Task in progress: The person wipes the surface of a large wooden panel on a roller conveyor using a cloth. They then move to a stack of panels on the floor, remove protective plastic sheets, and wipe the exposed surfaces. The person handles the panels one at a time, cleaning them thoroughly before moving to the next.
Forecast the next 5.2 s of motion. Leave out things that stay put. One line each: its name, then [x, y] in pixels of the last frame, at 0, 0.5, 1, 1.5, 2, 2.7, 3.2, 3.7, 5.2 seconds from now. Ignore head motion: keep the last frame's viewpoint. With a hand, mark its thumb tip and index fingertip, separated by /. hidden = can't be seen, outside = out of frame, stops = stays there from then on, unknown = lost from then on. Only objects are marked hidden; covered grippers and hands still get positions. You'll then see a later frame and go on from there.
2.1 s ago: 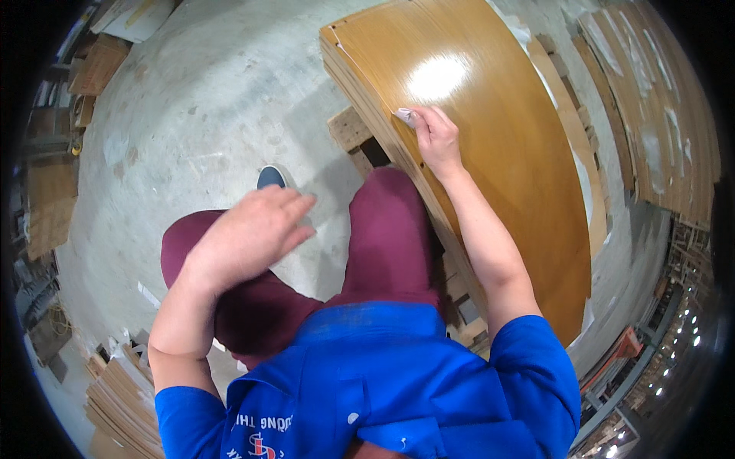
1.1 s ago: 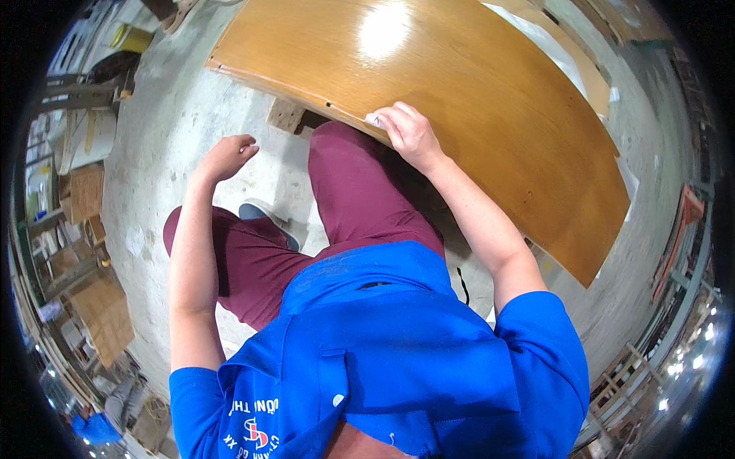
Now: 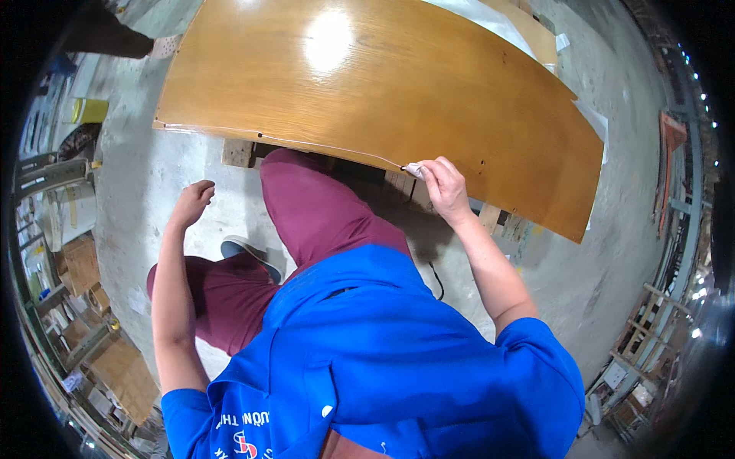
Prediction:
small plastic glue piping bag: [413, 170] [411, 169] [478, 185] [498, 180] [412, 164] [445, 175] [517, 207] [523, 210] [580, 237]
left hand: [212, 189]/[213, 186] [245, 206]/[247, 201] [277, 195]/[280, 189] [282, 206]/[283, 196] [285, 232]/[280, 221] [308, 213]/[303, 201] [317, 207]/[313, 197] [385, 220]/[385, 209] [456, 181]/[486, 162]
right hand: [425, 168]/[424, 166] [423, 171]/[420, 167] [489, 193]/[480, 176] [506, 187]/[504, 171] [420, 167]/[416, 153] [453, 177]/[450, 166] [524, 207]/[522, 199] [529, 212]/[529, 204] [585, 241]/[584, 236]

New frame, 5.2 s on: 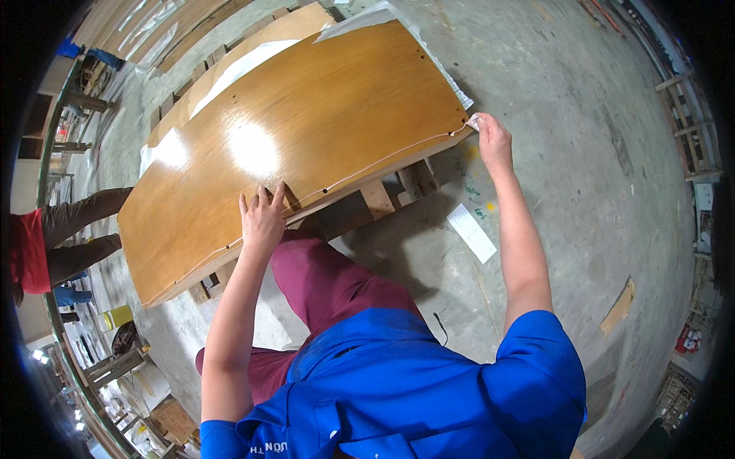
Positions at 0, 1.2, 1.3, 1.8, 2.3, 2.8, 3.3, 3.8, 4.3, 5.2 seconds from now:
small plastic glue piping bag: [473, 122] [432, 56] [431, 55] [362, 54] [270, 100] [288, 123] [308, 124] [293, 103] [355, 64] [397, 12]
small white foam scrap: [356, 22] [356, 22] [356, 22] [356, 22] [356, 22] [358, 30] [479, 22] hidden hidden hidden
left hand: [277, 217]/[281, 181] [284, 217]/[283, 184] [284, 217]/[283, 184] [307, 166]/[294, 144] [282, 101]/[293, 99] [288, 121]/[289, 122] [299, 125]/[301, 120] [301, 106]/[311, 117] [320, 123]/[314, 118] [310, 137]/[301, 116]
right hand: [482, 119]/[478, 114] [436, 50]/[434, 48] [435, 50]/[433, 48] [364, 53]/[353, 49] [278, 89]/[277, 92] [392, 18]/outside [481, 43]/[483, 44] [379, 87]/[371, 81] [361, 61]/[352, 54] [395, 6]/[397, 7]

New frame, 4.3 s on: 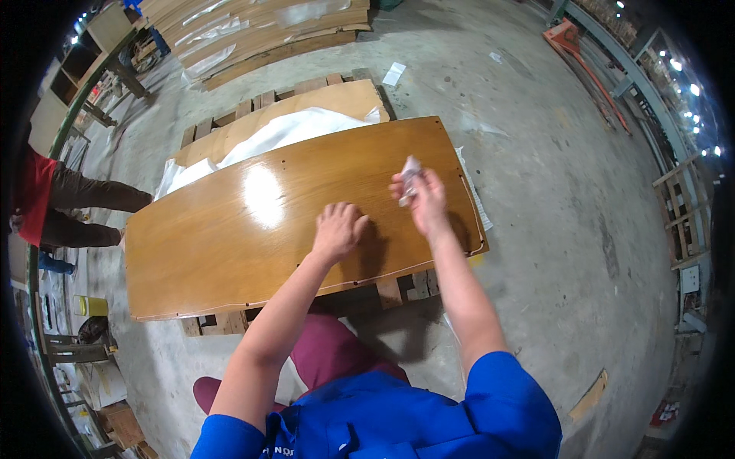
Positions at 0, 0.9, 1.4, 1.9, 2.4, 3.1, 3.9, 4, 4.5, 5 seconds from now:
small plastic glue piping bag: [410, 174] [448, 119] [457, 137] [470, 175] [380, 161] [291, 156] [301, 219] [304, 232] [309, 257] [299, 272]
left hand: [365, 220]/[359, 211] [351, 228]/[347, 204] [350, 227]/[346, 203] unknown
right hand: [416, 174]/[409, 164] [449, 113]/[449, 113] [459, 131]/[458, 131] [475, 171]/[473, 169] [384, 154]/[381, 151] [288, 150]/[290, 150] [299, 212]/[300, 211] [303, 227]/[303, 225] [309, 253]/[310, 251] [304, 275]/[307, 269]

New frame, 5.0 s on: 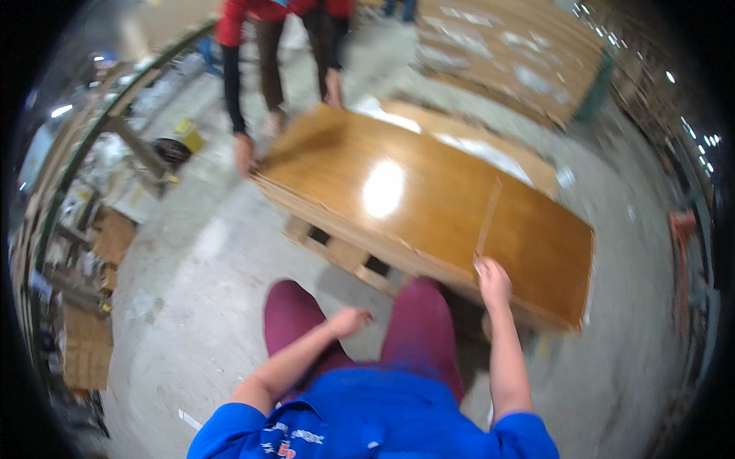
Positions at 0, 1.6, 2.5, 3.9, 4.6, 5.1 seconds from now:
small plastic glue piping bag: [478, 262] [426, 291] [437, 300] [658, 265] hidden hidden
long white protective foam sheet: hidden [568, 269] [568, 269] [530, 230] [554, 165] [551, 198]
shorter white protective foam sheet: hidden [315, 202] [315, 202] [350, 161] [327, 160] [327, 160]
left hand: [371, 322]/[375, 319] [416, 302]/[414, 311] [428, 303]/[434, 299] [337, 206]/[325, 209] [364, 223]/[365, 206] [359, 230]/[353, 210]
right hand: [483, 266]/[483, 264] [421, 301]/[409, 293] [433, 304]/[422, 293] [649, 261]/[647, 254] [670, 388]/[672, 384] [658, 353]/[658, 345]

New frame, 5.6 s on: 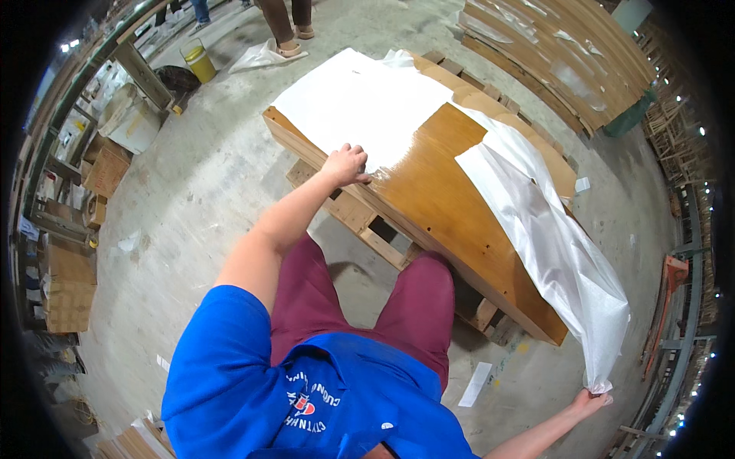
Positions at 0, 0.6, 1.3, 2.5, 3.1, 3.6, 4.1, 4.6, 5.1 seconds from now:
small plastic glue piping bag: [606, 399] [596, 392] [606, 377] [606, 315] [612, 371] [492, 311] [500, 236] [369, 121] [363, 134]
long white protective foam sheet: [549, 229] [540, 232] [537, 228] [519, 200] [539, 225] [491, 228] [196, 185] [225, 151] [225, 151]
shorter white protective foam sheet: [358, 103] [373, 102] [329, 74] [266, 80] [275, 90] [338, 103] [338, 103] [338, 103] [282, 36]
left hand: [368, 175]/[364, 164] [370, 170]/[370, 157] [291, 80]/[282, 68] [255, 119]/[257, 121] [264, 156]/[260, 156] [456, 236]/[468, 245] [105, 195]/[98, 191] [302, 86]/[286, 73] [299, 48]/[303, 52]
right hand: [609, 389]/[609, 381] [599, 378]/[599, 371] [603, 360]/[602, 351] [608, 308]/[605, 298] [603, 354]/[606, 344] [471, 323]/[472, 321] [488, 242]/[481, 242] [362, 127]/[362, 127] [356, 139]/[360, 139]

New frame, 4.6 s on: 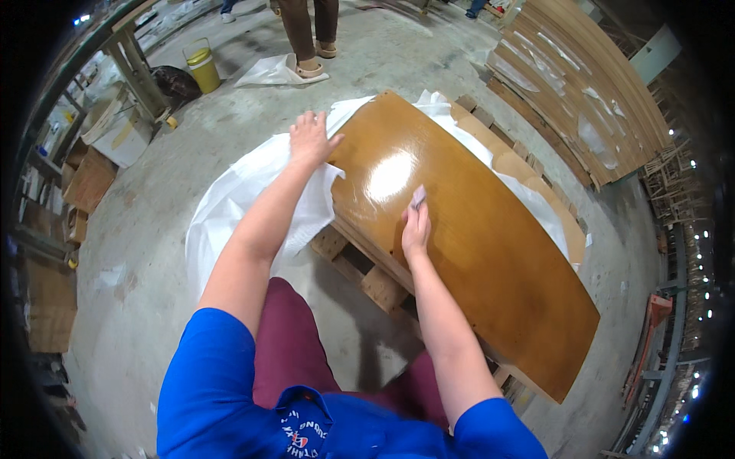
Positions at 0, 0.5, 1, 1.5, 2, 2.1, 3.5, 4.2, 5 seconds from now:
small plastic glue piping bag: [418, 197] [409, 212] [405, 211] [412, 212] [410, 204] [405, 201] [399, 179] [392, 119] [393, 94]
long white protective foam sheet: [235, 209] [235, 209] [267, 196] [299, 184] [293, 198] [287, 195] [185, 362] [232, 325] [213, 345]
shorter white protective foam sheet: [342, 114] [341, 106] [312, 111] [313, 141] hidden hidden hidden hidden hidden
left hand: [339, 137]/[319, 115] [328, 78]/[331, 83] [372, 96]/[365, 101] [306, 152]/[299, 149] [309, 145]/[310, 157] [312, 145]/[307, 161] [188, 365]/[191, 364] [232, 313]/[229, 298] [232, 332]/[230, 314]
right hand: [410, 205]/[408, 203] [401, 218]/[403, 216] [399, 217]/[402, 214] [405, 220]/[408, 216] [403, 211]/[406, 214] [399, 210]/[402, 212] [397, 189]/[397, 178] [396, 121]/[393, 115] [393, 90]/[395, 90]

